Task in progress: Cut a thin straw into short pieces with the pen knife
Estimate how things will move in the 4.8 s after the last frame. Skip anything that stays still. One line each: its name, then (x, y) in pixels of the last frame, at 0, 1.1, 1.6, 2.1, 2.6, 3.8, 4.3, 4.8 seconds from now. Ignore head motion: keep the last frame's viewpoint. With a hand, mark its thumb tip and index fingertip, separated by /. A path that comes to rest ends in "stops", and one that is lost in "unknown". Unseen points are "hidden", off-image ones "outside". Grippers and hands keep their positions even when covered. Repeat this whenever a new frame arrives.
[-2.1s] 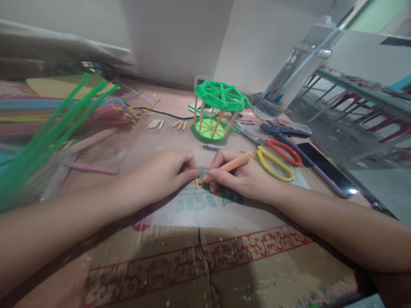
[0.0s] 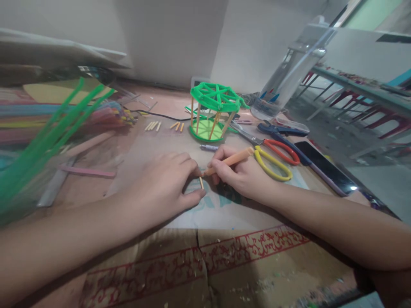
left hand: (199, 189)/(195, 183) (201, 177)/(195, 183) (202, 175)/(192, 182) (203, 176)/(193, 181) (205, 175)/(193, 180) (200, 190)/(197, 181) stops
right hand: (205, 165)/(215, 171) (203, 172)/(217, 175) (203, 173)/(217, 175) (203, 176)/(217, 178) (205, 177)/(218, 179) (204, 166)/(217, 170) (206, 163)/(216, 169) (207, 164)/(217, 171)

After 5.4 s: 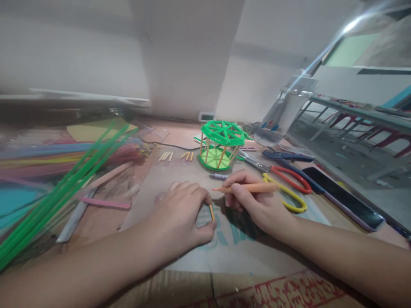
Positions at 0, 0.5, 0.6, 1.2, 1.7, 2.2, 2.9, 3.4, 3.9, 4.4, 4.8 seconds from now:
orange pen knife: (247, 188) (238, 192) (238, 194) (237, 193) (237, 193) (238, 191) (237, 191) (237, 192) (238, 189) stops
left hand: (208, 222)/(207, 208) (208, 218)/(205, 208) (208, 219)/(205, 208) (208, 219)/(204, 208) (208, 217)/(205, 208) (210, 217)/(207, 208) (209, 217)/(208, 206) (210, 216)/(207, 206) (210, 215)/(212, 204) stops
right hand: (227, 185)/(226, 193) (220, 193)/(227, 202) (219, 194)/(226, 202) (219, 193)/(226, 202) (221, 193)/(228, 200) (219, 192)/(226, 199) (219, 193)/(225, 200) (218, 192)/(225, 199) (220, 189)/(228, 197) (225, 185)/(231, 196) (222, 183)/(230, 195)

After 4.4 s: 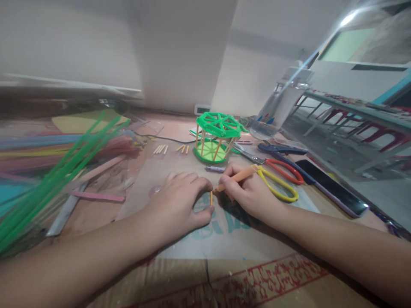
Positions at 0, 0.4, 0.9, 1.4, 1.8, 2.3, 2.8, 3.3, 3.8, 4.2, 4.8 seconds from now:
orange pen knife: (235, 179) (234, 178) (234, 178) (234, 179) (233, 181) (231, 182) (232, 183) (232, 188) stops
left hand: (207, 206)/(208, 196) (208, 205)/(207, 195) (208, 206)/(207, 195) (206, 208)/(204, 197) (203, 208)/(200, 200) (202, 208)/(198, 200) (201, 209)/(197, 202) (200, 208)/(197, 201) stops
right hand: (220, 177)/(227, 187) (218, 175)/(225, 186) (218, 176)/(226, 186) (218, 177)/(225, 186) (217, 182)/(223, 187) (213, 183)/(219, 189) (213, 186)/(220, 191) (210, 195)/(221, 197) (211, 191)/(221, 198) stops

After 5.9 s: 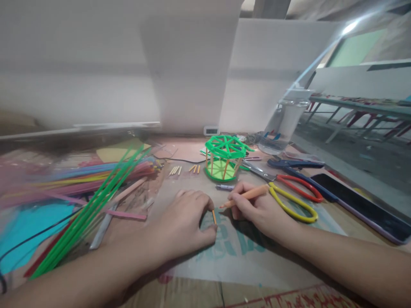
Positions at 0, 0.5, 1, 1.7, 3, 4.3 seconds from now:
orange pen knife: (245, 198) (242, 201) (242, 201) (247, 203) (241, 201) (241, 206)
short thin straw piece: (214, 217) (196, 191) (183, 170) stops
left hand: (206, 220)/(207, 212) (187, 171)/(187, 163) (179, 175)/(180, 171) (218, 231)/(216, 221) (218, 231)/(216, 221) (217, 215)/(213, 226)
right hand: (226, 195)/(234, 205) (223, 200)/(231, 208) (223, 200)/(231, 209) (227, 202)/(234, 208) (223, 203)/(231, 209) (218, 212)/(231, 214)

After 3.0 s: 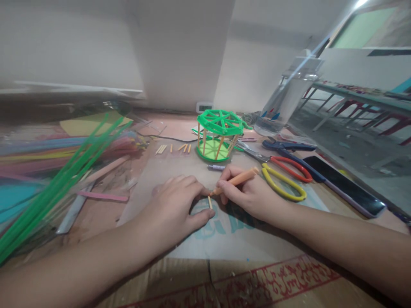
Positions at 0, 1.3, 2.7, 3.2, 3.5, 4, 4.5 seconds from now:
orange pen knife: (234, 181) (234, 186) (235, 191) (235, 192) (236, 186) (236, 190) (233, 187)
left hand: (208, 211)/(206, 201) (207, 195)/(203, 206) (207, 197)/(203, 204) (207, 196)/(203, 203) (206, 194)/(203, 201) (206, 194)/(203, 201) (206, 203)/(206, 202)
right hand: (215, 183)/(223, 190) (209, 193)/(223, 195) (209, 201)/(224, 201) (209, 204)/(225, 202) (214, 193)/(224, 196) (213, 196)/(226, 199) (213, 188)/(223, 194)

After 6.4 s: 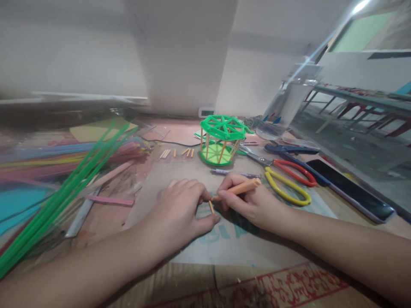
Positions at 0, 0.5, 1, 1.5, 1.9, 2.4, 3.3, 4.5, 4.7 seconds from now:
orange pen knife: (237, 190) (237, 190) (235, 192) (236, 192) (235, 194) (235, 196) stops
short thin straw piece: (211, 207) (209, 209) (208, 208) (208, 208) (206, 212) stops
left hand: (211, 217)/(205, 207) (208, 219)/(202, 210) (208, 216)/(201, 209) (208, 217)/(201, 209) (208, 198)/(204, 208) stops
right hand: (215, 195)/(222, 200) (215, 195)/(221, 198) (214, 198)/(223, 202) (211, 201)/(224, 202) (210, 201)/(223, 202) (211, 204)/(222, 206) (210, 212)/(224, 211) stops

